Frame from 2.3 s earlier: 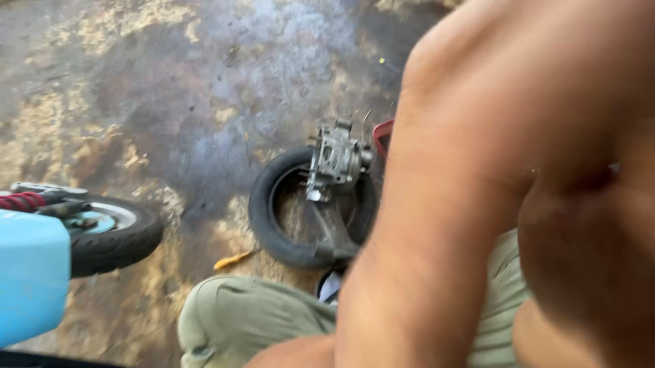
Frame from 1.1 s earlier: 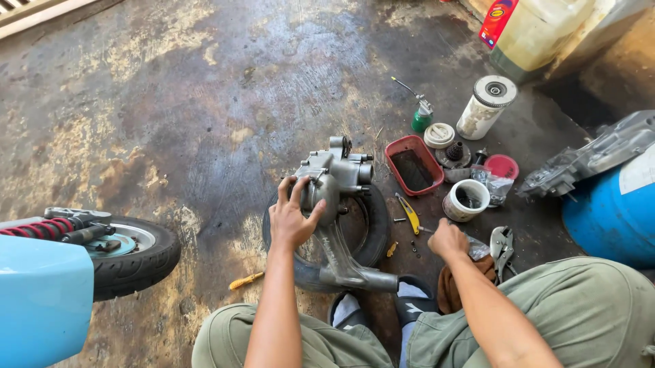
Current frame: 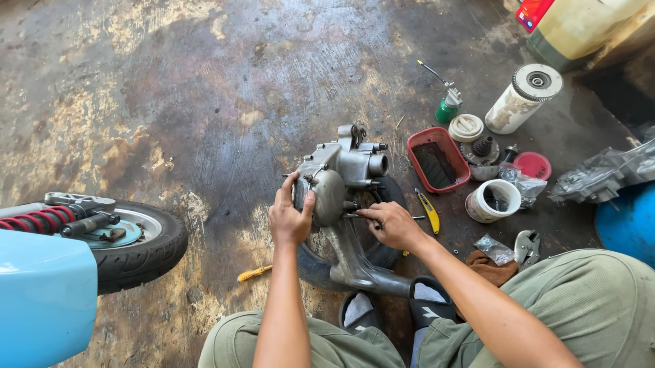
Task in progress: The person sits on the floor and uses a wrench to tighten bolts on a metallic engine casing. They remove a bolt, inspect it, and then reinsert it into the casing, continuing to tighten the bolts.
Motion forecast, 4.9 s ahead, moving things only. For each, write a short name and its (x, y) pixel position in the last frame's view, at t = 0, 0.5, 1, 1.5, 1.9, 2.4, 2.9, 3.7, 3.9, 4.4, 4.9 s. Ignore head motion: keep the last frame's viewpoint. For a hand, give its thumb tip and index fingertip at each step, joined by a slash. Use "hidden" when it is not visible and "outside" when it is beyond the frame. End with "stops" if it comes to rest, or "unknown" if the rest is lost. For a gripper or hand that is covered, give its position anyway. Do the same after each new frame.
Y-shaped socket wrench: (370, 219) (367, 218) (367, 217) (368, 217) (374, 214) (379, 200) (379, 198) (379, 196) (377, 195) (361, 214) (445, 221)
right hand: (371, 222)/(361, 214) (360, 210)/(358, 218) (362, 210)/(363, 218) (363, 209)/(362, 217) (370, 212)/(369, 216) (373, 203)/(366, 196) (375, 199)/(368, 191) (376, 197)/(369, 188) (375, 198)/(367, 189) (360, 212)/(351, 202) (445, 233)/(445, 229)

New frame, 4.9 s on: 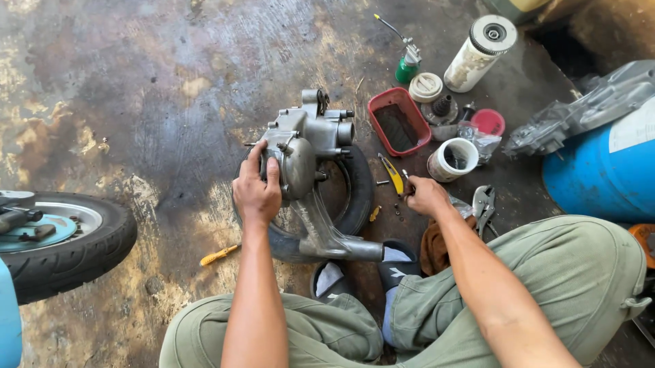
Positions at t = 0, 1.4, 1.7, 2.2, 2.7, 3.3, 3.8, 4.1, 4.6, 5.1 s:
grey metal engine casing: (305, 158) (308, 158) (316, 155) (329, 152) (337, 152) (351, 180) stops
Y-shaped socket wrench: (408, 186) (428, 214) (428, 214) (428, 214) (428, 214) (428, 214) (428, 214) (428, 214) (428, 214) hidden
small steel bolt: (383, 183) (380, 183) (377, 160) (387, 179) (401, 193) (406, 190) hidden hidden hidden hidden
brown rag: (437, 246) (437, 246) (437, 246) (437, 246) (437, 246) (437, 246) (437, 246) (478, 295) outside hidden
left hand: (272, 162)/(266, 144) (282, 157)/(274, 139) (298, 154)/(289, 131) (317, 146)/(308, 122) (327, 151)/(310, 122) (354, 153)/(349, 129) (437, 193)/(444, 186) (435, 202)/(442, 187) (445, 205)/(450, 190) (470, 212)/(479, 212)
right hand: (408, 198)/(408, 194) (388, 167)/(386, 168) (381, 158)/(368, 148) (389, 179)/(375, 159) (398, 190)/(386, 168) (404, 191)/(398, 173) (448, 206)/(454, 202) (445, 253)/(462, 234) (515, 208)/(508, 204) (489, 226)/(493, 203)

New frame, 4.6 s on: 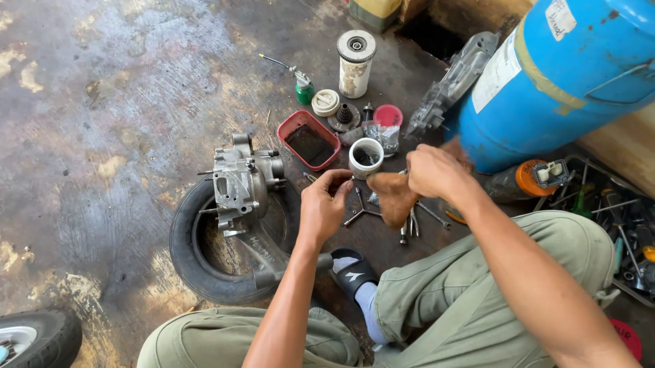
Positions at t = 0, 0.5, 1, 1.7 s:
brown rag: (399, 194) (378, 200) (387, 200) (392, 201)
left hand: (350, 187)/(349, 174) (365, 184)/(371, 181) (374, 185)/(380, 191) (369, 182)/(374, 185)
right hand: (414, 172)/(411, 172) (374, 186)/(370, 168) (381, 187)/(394, 190) (395, 184)/(402, 186)

